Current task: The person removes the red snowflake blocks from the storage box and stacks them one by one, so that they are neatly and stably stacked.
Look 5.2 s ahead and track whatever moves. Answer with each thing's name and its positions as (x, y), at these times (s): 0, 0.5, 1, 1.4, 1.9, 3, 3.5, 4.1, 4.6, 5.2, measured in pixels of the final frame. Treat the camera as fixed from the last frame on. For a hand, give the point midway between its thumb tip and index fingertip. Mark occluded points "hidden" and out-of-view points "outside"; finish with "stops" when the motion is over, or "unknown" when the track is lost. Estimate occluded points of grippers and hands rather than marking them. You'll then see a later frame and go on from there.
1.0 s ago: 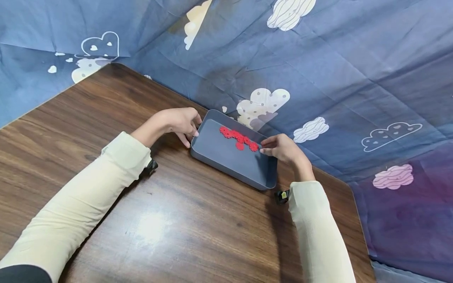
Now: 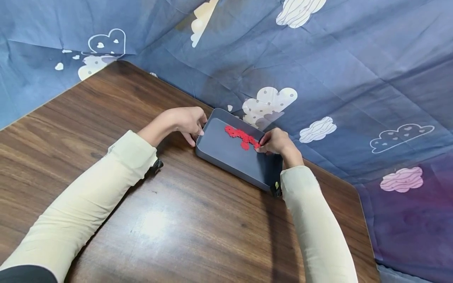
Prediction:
red snowflake block: (258, 147) (258, 147) (260, 146) (272, 146) (296, 153) (302, 177) stops
right hand: (266, 149) (266, 149) (269, 146) (281, 146) (304, 154) (312, 177) (308, 160) (286, 144) (266, 144) (264, 146)

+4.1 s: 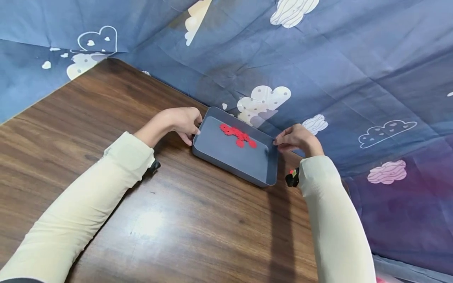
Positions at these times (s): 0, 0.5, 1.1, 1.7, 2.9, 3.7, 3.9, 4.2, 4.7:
red snowflake block: (253, 144) (253, 144) (251, 142) (252, 143) (276, 146) (300, 164) (298, 169) (296, 171) (294, 171)
right hand: (280, 142) (261, 142) (259, 144) (259, 144) (286, 146) (309, 166) (309, 170) (306, 173) (304, 172)

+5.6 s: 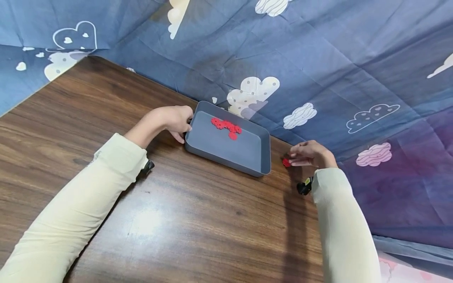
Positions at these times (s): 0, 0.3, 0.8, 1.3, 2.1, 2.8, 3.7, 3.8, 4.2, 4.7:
red snowflake block: (237, 130) (237, 130) (237, 130) (237, 130) (233, 128) (238, 128) (268, 132) (271, 134) (284, 145) (289, 157)
right hand: (295, 152) (285, 140) (269, 129) (248, 132) (241, 130) (246, 127) (275, 131) (279, 132) (293, 144) (298, 157)

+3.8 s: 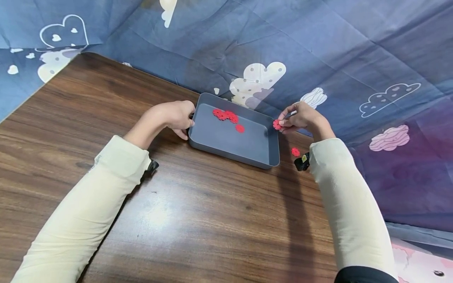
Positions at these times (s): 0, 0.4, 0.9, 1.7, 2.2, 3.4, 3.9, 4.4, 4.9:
red snowflake block: (277, 124) (292, 135) (298, 148) (296, 150) stops
red snowflake block: (239, 128) (239, 128) (239, 128) (239, 128) (239, 128) (239, 128) (238, 128) (239, 127) (258, 126)
right hand: (286, 122) (301, 134) (307, 147) (305, 150) (302, 144) (249, 127) (246, 128) (247, 127) (265, 125)

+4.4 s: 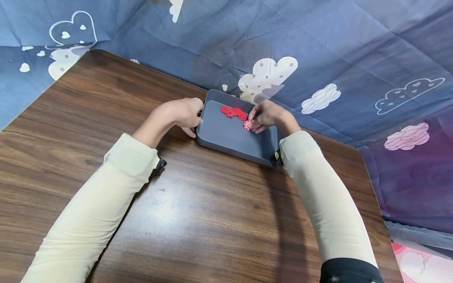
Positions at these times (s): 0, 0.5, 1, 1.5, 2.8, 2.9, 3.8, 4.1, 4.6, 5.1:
red snowflake block: (248, 125) (267, 124) (291, 126) (308, 142) (305, 148) stops
right hand: (256, 125) (275, 123) (299, 125) (318, 142) (316, 147) (316, 146) (283, 120) (268, 123) (257, 123) (254, 117)

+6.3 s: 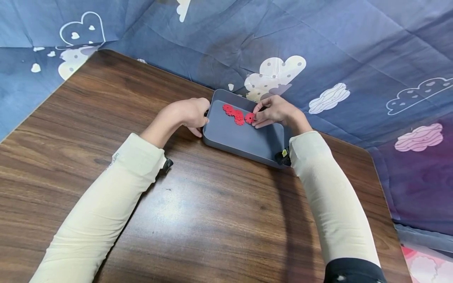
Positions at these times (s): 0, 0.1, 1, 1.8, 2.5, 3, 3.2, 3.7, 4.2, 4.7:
red snowflake block: (251, 118) (252, 119) (281, 124) (312, 133) (315, 148) stops
right hand: (261, 116) (263, 117) (290, 121) (320, 132) (325, 147) (325, 148) (324, 148) (324, 147) (318, 133) (296, 120)

